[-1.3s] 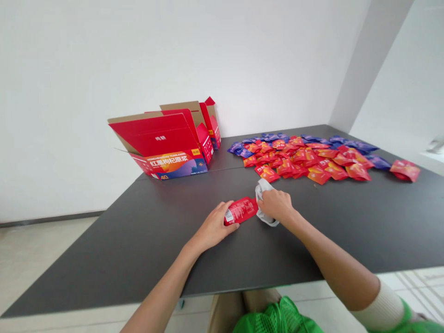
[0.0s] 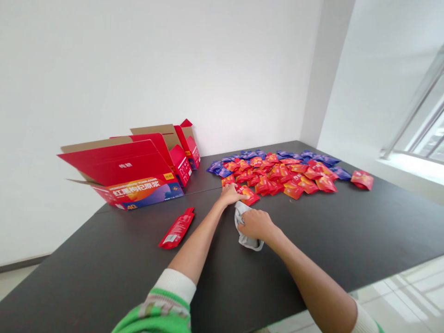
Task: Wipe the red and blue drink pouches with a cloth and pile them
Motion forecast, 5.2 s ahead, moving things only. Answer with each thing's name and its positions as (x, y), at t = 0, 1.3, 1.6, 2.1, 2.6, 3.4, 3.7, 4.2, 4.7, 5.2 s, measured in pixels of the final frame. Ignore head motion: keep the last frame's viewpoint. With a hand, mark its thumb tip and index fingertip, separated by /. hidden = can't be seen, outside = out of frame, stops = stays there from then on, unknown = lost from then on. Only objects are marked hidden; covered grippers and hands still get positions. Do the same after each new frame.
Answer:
light grey cloth: (246, 228) (247, 223) (236, 221) (232, 231) (244, 218) (243, 217) (235, 224) (255, 214) (252, 216) (247, 217)
red drink pouch: (248, 195) (239, 205) (240, 218) (240, 221) (234, 223) (234, 223) (232, 220) (186, 245) stops
left hand: (249, 197)/(238, 186) (232, 207)/(234, 204) (229, 224)/(229, 222) (226, 228)/(227, 227) (225, 227)/(227, 228) (226, 227)/(227, 227) (226, 227)/(227, 228) (180, 220)/(180, 224) (216, 199)/(215, 188) (234, 185)/(229, 176)
right hand: (240, 225)/(246, 222) (243, 215)/(248, 219) (234, 218)/(239, 217) (230, 224)/(236, 222) (238, 217)/(244, 216) (239, 216)/(244, 214) (233, 219)/(239, 217) (253, 209)/(258, 209) (245, 218)/(252, 202) (249, 206)/(246, 204)

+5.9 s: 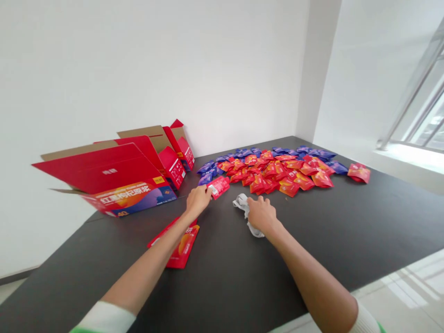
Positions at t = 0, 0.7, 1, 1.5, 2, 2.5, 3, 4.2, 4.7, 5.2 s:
light grey cloth: (248, 215) (221, 229) (230, 222) (221, 235) (245, 213) (242, 220) (241, 222) (237, 220) (244, 213) (222, 233)
red drink pouch: (182, 247) (182, 247) (182, 247) (182, 247) (182, 247) (182, 247) (187, 239) (175, 223) stops
red drink pouch: (218, 188) (234, 228) (229, 233) (233, 228) (178, 212) (169, 232) (174, 225) (164, 218) stops
red drink pouch: hidden hidden hidden hidden hidden hidden hidden (238, 173) (225, 184) (213, 240)
left hand: (210, 189)/(209, 195) (222, 228)/(220, 235) (221, 230)/(220, 235) (221, 231)/(220, 235) (162, 224)/(162, 236) (142, 252)/(148, 242) (190, 255)/(195, 229) (240, 179)/(237, 171) (218, 188)/(221, 185) (218, 256)/(216, 235)
right hand: (252, 213)/(250, 203) (234, 219)/(232, 217) (238, 219)/(236, 218) (233, 225)/(231, 222) (249, 209)/(250, 208) (247, 215)/(246, 212) (245, 217)/(245, 214) (243, 215)/(242, 210) (251, 208)/(251, 204) (227, 232)/(223, 224)

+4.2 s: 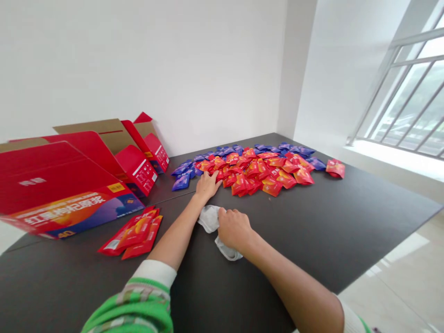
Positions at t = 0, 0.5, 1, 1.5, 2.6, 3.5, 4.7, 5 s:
light grey cloth: (218, 229) (226, 221) (200, 248) (190, 274) (194, 262) (198, 250) (228, 229) (234, 228)
red drink pouch: (219, 175) (203, 189) (188, 259) (184, 257) (184, 261) (183, 265) (154, 232) (154, 237)
left hand: (221, 181)/(217, 172) (195, 195)/(199, 189) (193, 279)/(191, 253) (189, 280)/(180, 249) (190, 282)/(180, 244) (189, 284)/(179, 244) (174, 232)/(165, 220) (199, 194)/(188, 182)
right hand: (224, 224)/(223, 217) (233, 215)/(233, 210) (205, 246)/(201, 236) (195, 256)/(190, 245) (199, 252)/(195, 244) (202, 250)/(199, 242) (231, 222)/(232, 219) (240, 223)/(239, 219)

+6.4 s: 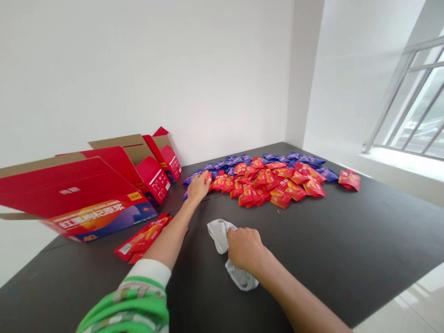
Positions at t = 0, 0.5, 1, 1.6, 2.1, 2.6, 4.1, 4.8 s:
light grey cloth: (229, 253) (227, 251) (234, 235) (214, 244) (208, 275) (217, 256) (210, 265) (215, 258)
red drink pouch: (217, 182) (223, 185) (210, 203) (201, 265) (200, 271) (199, 276) (210, 257) (211, 261)
left hand: (211, 180)/(209, 174) (223, 188)/(213, 181) (211, 206)/(208, 203) (204, 271)/(209, 250) (204, 286)/(211, 255) (206, 287)/(210, 259) (200, 265)/(200, 268) (202, 262)/(201, 268)
right hand: (233, 248)/(232, 237) (232, 248)/(232, 236) (240, 227)/(240, 221) (215, 248)/(214, 240) (211, 259)/(207, 249) (218, 252)/(217, 243) stops

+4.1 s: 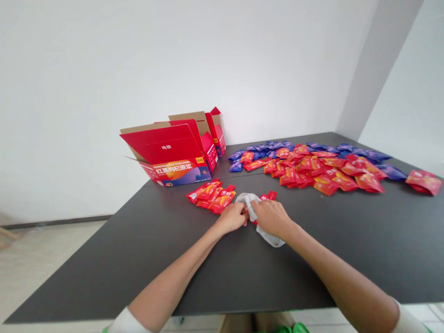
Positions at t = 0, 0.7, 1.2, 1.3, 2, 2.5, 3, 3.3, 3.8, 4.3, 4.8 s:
light grey cloth: (257, 218) (262, 214) (262, 216) (268, 209) (275, 208) (275, 210) (273, 211) (273, 210) (274, 209) (279, 200) (253, 224)
red drink pouch: (222, 201) (222, 201) (222, 201) (222, 201) (222, 201) (225, 190) hidden hidden hidden (223, 193) (223, 193)
red drink pouch: (258, 212) (258, 215) (259, 215) (259, 213) (209, 194) (211, 188) stops
red drink pouch: (255, 166) (255, 166) (255, 166) (255, 166) (255, 166) (255, 166) (255, 166) (259, 161) (256, 162) (265, 212) (268, 208)
left hand: (248, 216)/(248, 219) (250, 215)/(249, 219) (250, 215)/(249, 219) (251, 213)/(249, 218) (204, 194)/(199, 192) (230, 195)/(223, 182) (258, 172)/(253, 159) (258, 165)/(252, 159) (254, 166)/(250, 167) (264, 224)/(262, 213) (257, 226)/(262, 212)
right hand: (262, 209)/(260, 206) (265, 209)/(262, 207) (267, 208)/(263, 206) (272, 204)/(269, 203) (280, 202)/(279, 200) (280, 203)/(278, 200) (279, 205)/(277, 201) (277, 204)/(276, 199) (278, 204)/(277, 199) (282, 195)/(281, 192) (258, 217)/(254, 209)

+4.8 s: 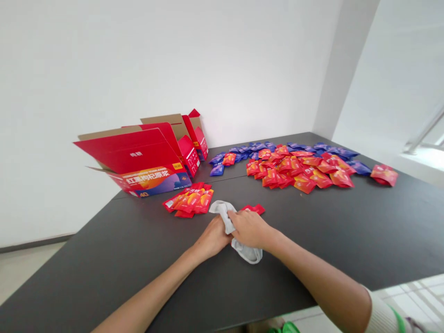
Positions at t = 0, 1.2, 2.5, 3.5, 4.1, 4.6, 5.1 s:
light grey cloth: (234, 232) (252, 217) (254, 220) (252, 220) (255, 218) (241, 218) (234, 236)
red drink pouch: (248, 214) (237, 224) (182, 201) (192, 195) stops
blue drink pouch: (217, 170) (217, 170) (217, 170) (219, 168) (218, 171) (229, 232) (230, 234)
left hand: (238, 233)/(242, 218) (240, 237)/(236, 219) (175, 201)/(172, 193) (225, 172)/(216, 165) (221, 179)/(211, 168) (227, 222)/(227, 222) (225, 225)/(228, 225)
right hand: (238, 224)/(234, 216) (249, 214)/(250, 212) (257, 213)/(255, 210) (255, 214)/(254, 209) (257, 211)/(256, 206) (243, 216)/(242, 208) (238, 224)/(235, 218)

